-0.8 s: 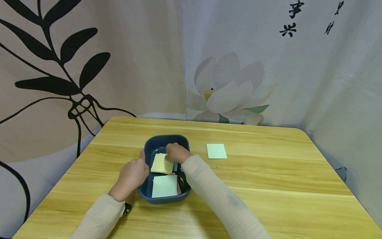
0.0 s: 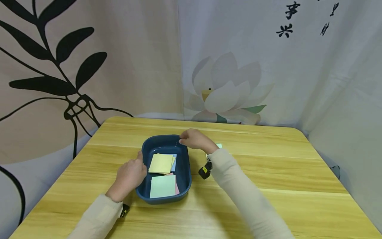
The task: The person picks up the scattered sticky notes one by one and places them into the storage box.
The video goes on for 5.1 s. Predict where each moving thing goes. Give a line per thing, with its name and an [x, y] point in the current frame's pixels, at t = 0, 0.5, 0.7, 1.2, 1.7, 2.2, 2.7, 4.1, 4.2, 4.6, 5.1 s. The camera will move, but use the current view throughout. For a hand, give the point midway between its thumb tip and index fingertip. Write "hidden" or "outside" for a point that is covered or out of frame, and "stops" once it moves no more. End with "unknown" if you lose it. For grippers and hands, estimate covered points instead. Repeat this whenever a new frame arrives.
light green sticky note: [218, 147] [218, 147] [218, 147] [218, 147] [218, 147] [215, 150] [215, 149] [212, 143] [211, 142] [205, 141] [192, 143]
right hand: [176, 139] [201, 138] [206, 141] [211, 146] [211, 147] [210, 147] [211, 146] [211, 134] [210, 133] [204, 132] [190, 134]

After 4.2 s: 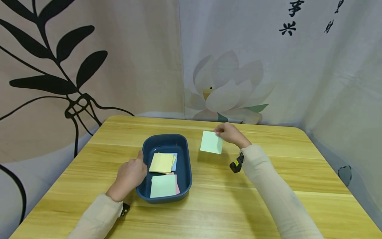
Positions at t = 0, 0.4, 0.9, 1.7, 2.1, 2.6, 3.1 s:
light green sticky note: [211, 142] [205, 142] [192, 143] [169, 149] [163, 155] [162, 160] [163, 161]
right hand: [211, 133] [205, 132] [191, 133] [168, 139] [162, 144] [162, 149] [164, 151]

